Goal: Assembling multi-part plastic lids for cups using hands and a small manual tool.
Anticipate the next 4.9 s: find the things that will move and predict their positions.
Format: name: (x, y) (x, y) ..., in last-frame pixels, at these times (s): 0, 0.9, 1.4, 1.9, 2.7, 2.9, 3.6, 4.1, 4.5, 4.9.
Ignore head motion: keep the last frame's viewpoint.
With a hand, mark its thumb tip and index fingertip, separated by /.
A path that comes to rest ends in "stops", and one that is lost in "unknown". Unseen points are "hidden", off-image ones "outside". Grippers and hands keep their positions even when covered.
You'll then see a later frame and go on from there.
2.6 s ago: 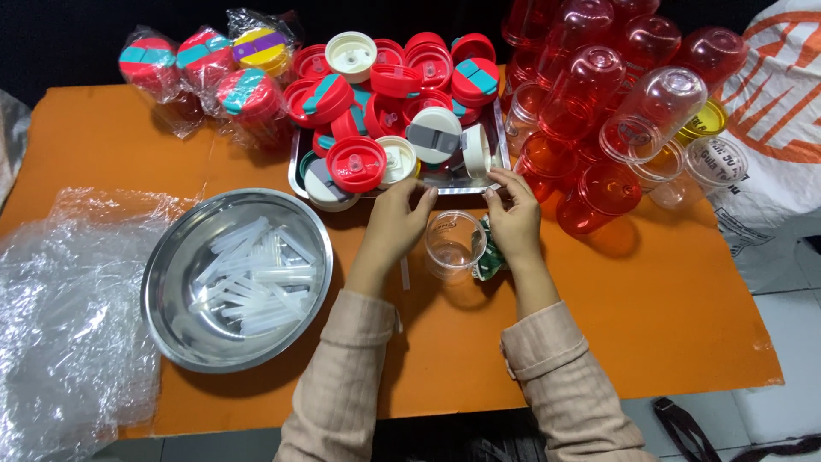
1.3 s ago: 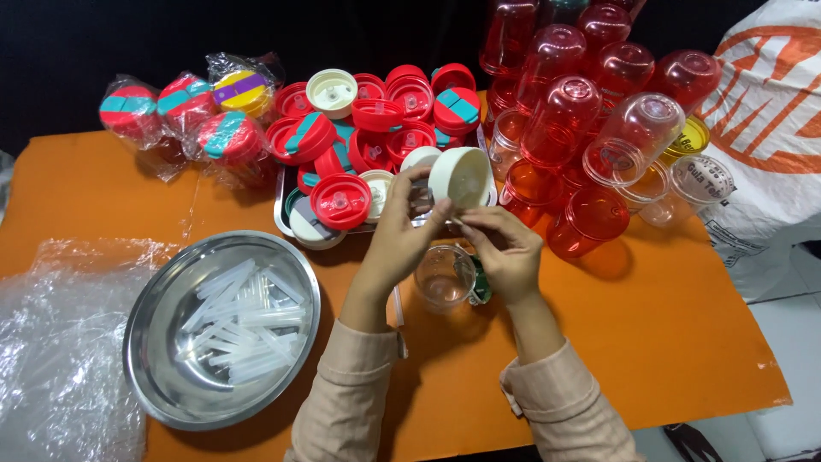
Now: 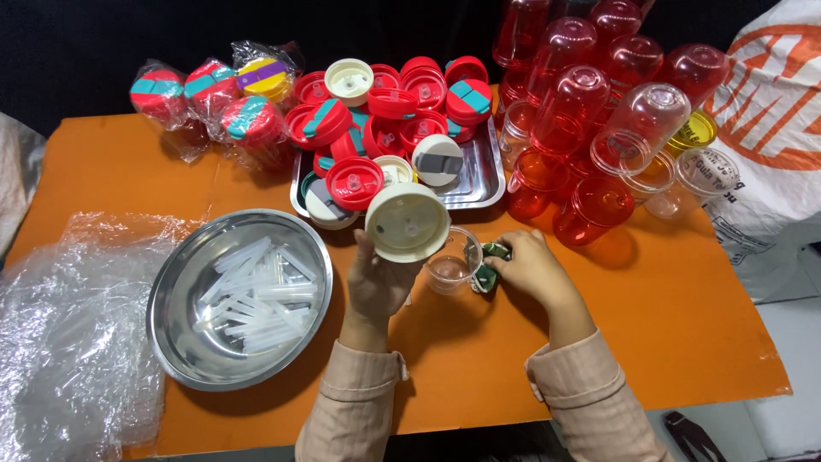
white lid with grey flip tab: (407, 222) (403, 263) (385, 272) (390, 229) (375, 236) (368, 238) stops
green and white cloth: (490, 266) (523, 247) (478, 251) (441, 234) (415, 274) (401, 273) (390, 276) (404, 282) (425, 244) (394, 256)
short clear straw spout: hidden (415, 236) (408, 260) hidden hidden hidden hidden hidden hidden hidden
left hand: (354, 227)/(403, 202) (350, 284)/(421, 205) (340, 258)/(390, 246) (330, 223)/(403, 197) (338, 241)/(362, 203) (326, 252)/(346, 210) (314, 235)/(366, 239) (319, 244)/(338, 210) (327, 242)/(353, 208) (326, 248)/(341, 209)
right hand: (490, 261)/(496, 249) (515, 242)/(536, 252) (437, 242)/(441, 234) (419, 221)/(409, 209) (390, 263)/(392, 259) (388, 253)/(381, 249) (380, 291)/(373, 242) (384, 302)/(377, 255) (420, 239)/(404, 239) (403, 260)/(397, 250)

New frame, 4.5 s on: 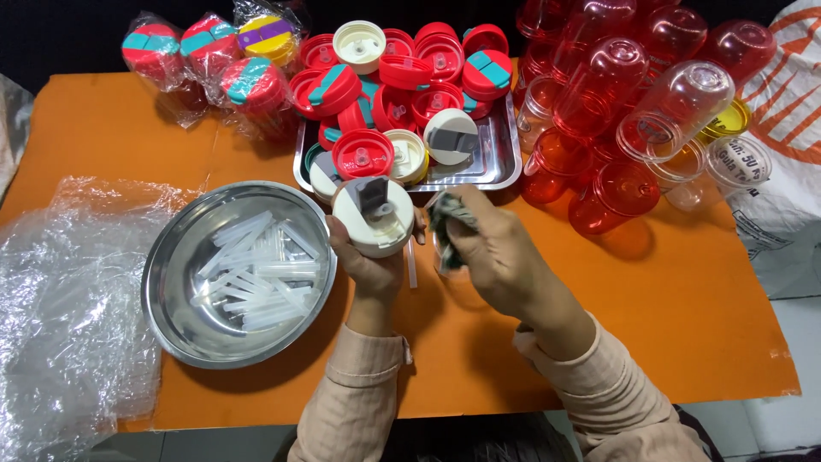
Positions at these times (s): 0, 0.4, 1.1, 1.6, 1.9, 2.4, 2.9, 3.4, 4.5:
white lid with grey flip tab: (373, 216) (380, 218) (382, 223) (377, 223) (383, 223) (378, 220) (381, 216) (392, 209) (394, 211)
green and white cloth: (449, 228) (411, 240) (419, 237) (424, 218) (433, 224) (415, 237) (417, 235) (414, 224) (426, 208)
left hand: (336, 220)/(365, 184) (335, 226)/(352, 185) (344, 232)/(359, 189) (341, 226)/(358, 186) (356, 225)/(368, 187) (351, 231)/(362, 186) (347, 218)/(364, 174) (338, 197)/(363, 166) (407, 220)/(364, 185)
right hand: (442, 222)/(423, 221) (418, 244)/(413, 233) (411, 271)/(390, 244) (437, 250)/(402, 240) (442, 250)/(411, 242) (425, 265)/(386, 249) (432, 266)/(387, 247) (442, 249)/(397, 228) (443, 213)/(416, 202)

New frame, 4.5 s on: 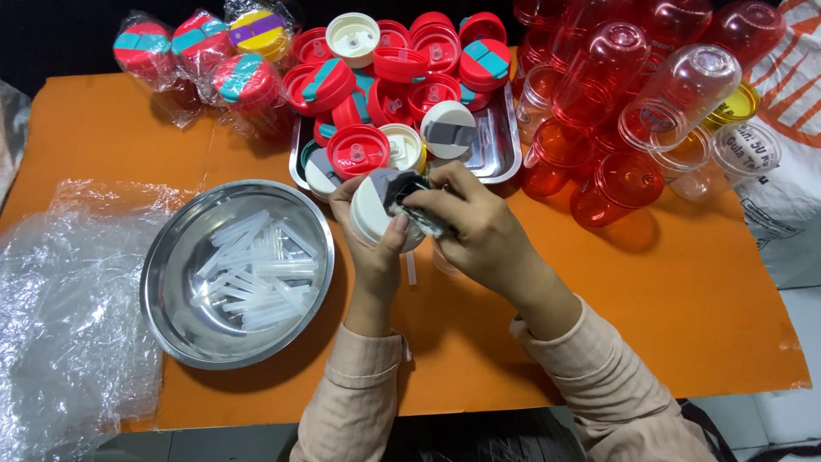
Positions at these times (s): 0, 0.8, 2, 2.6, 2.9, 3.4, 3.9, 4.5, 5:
white lid with grey flip tab: (387, 209) (398, 214) (395, 212) (399, 215) (400, 213) (394, 210) (398, 207) (412, 226) (408, 225)
green and white cloth: (418, 205) (422, 212) (445, 204) (445, 199) (469, 216) (458, 235) hidden hidden hidden
left hand: (400, 218)/(357, 183) (427, 234)/(377, 186) (413, 220)/(369, 185) (419, 228)/(378, 185) (407, 224)/(373, 183) (371, 225)/(366, 180) (393, 222)/(390, 173) (408, 241)/(405, 196) (411, 250)/(403, 189)
right hand: (436, 210)/(408, 200) (420, 207)/(422, 200) (444, 202)/(455, 204) (441, 189)/(458, 202) (484, 182)/(443, 150) (416, 237)/(405, 203) (406, 248)/(406, 214) (394, 251)/(410, 233) (396, 245)/(407, 240)

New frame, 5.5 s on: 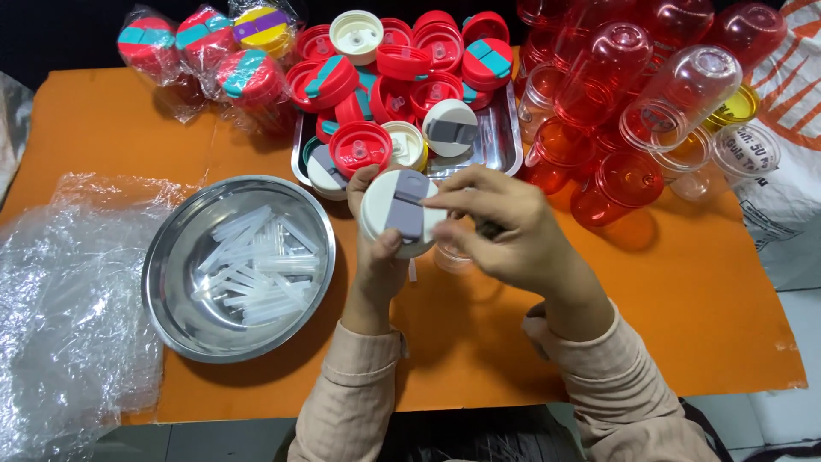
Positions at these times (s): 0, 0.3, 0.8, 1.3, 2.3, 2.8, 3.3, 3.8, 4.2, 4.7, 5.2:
white lid with grey flip tab: (402, 213) (412, 218) (421, 213) (402, 204) (411, 220) (414, 225) (410, 220) (406, 212) (385, 214) stops
green and white cloth: (488, 228) (473, 219) (489, 216) (464, 245) hidden hidden hidden (504, 196) (391, 203) (397, 215) (400, 221)
left hand: (392, 235)/(375, 169) (383, 242)/(388, 170) (425, 253)/(404, 165) (400, 241)/(375, 165) (390, 218)/(401, 191) (396, 234)/(410, 189) (397, 234)/(394, 183) (373, 221)/(384, 161) (341, 217)/(370, 159) (349, 220)/(380, 179) (340, 218)/(372, 177)
right hand: (432, 223)/(426, 203) (421, 218)/(418, 191) (435, 208)/(436, 188) (409, 251)/(405, 195) (406, 217)/(398, 210) (403, 231)/(398, 222) (406, 228)/(399, 222) (470, 202)/(498, 162) (393, 215)/(393, 197) (423, 213)/(398, 220) (431, 221)/(401, 223)

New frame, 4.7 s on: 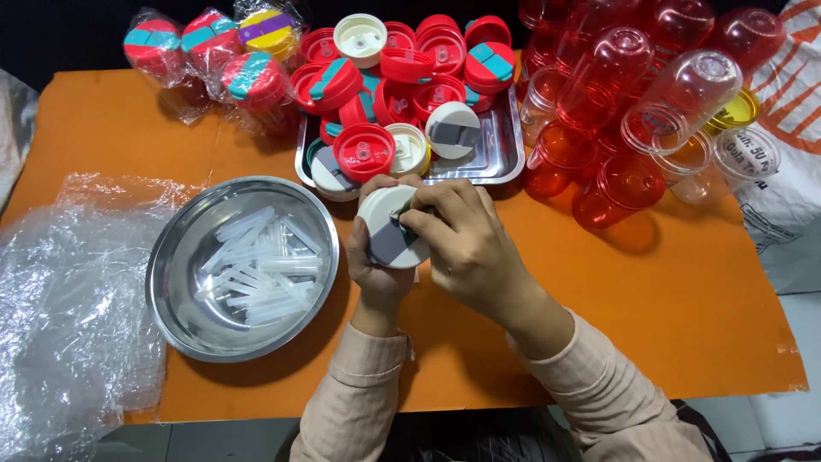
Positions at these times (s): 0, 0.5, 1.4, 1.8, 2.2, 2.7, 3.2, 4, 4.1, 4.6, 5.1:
white lid with grey flip tab: (394, 227) (390, 222) (384, 221) (401, 218) (378, 220) (361, 211) (402, 224) (388, 218) (391, 220) (381, 214) (396, 224)
green and white cloth: (404, 217) (407, 223) (392, 226) (381, 221) (400, 203) (407, 237) (423, 196) (400, 217) (398, 215) (386, 235) (419, 214)
left hand: (356, 222)/(387, 182) (347, 219)/(379, 180) (335, 222)/(365, 181) (368, 214)/(399, 178) (325, 215)/(360, 177) (310, 216)/(343, 173) (347, 214)/(398, 180) (321, 214)/(375, 176) (330, 209)/(380, 178) (323, 199)/(366, 170) (321, 204)/(386, 182)
right hand: (430, 216)/(405, 222) (437, 223)/(408, 225) (413, 224)/(386, 221) (395, 234)/(374, 221) (420, 212)/(401, 208) (416, 229)/(394, 231) (419, 207)/(407, 185) (431, 222)/(399, 224) (429, 215)/(395, 218) (414, 238)/(383, 239) (436, 208)/(405, 206)

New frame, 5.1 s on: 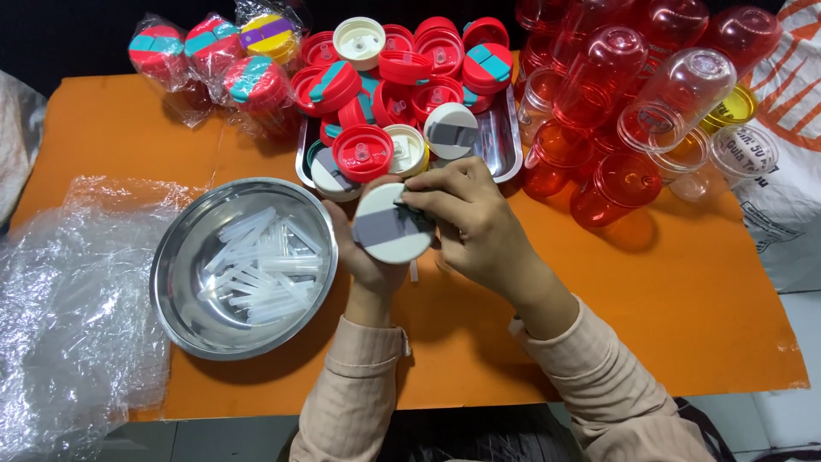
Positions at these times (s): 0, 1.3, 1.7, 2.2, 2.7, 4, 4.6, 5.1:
white lid with grey flip tab: (394, 223) (393, 222) (388, 215) (396, 225) (401, 227) (386, 211) (384, 215) (356, 211)
green and white cloth: (416, 213) (416, 234) (393, 240) (425, 255) (432, 250) (425, 245) (402, 244) (398, 273)
left hand: (320, 204)/(384, 182) (325, 217)/(405, 193) (330, 213)/(406, 185) (405, 222)/(426, 191) (414, 244)/(429, 214) (364, 210)/(399, 177) (358, 206)/(402, 187) (317, 221)/(361, 174)
right hand: (433, 206)/(402, 205) (386, 274)/(408, 226) (389, 252)/(368, 216) (405, 263)/(386, 209) (428, 263)/(406, 227) (416, 247)/(411, 230) (423, 243)/(396, 240) (407, 282)/(404, 275)

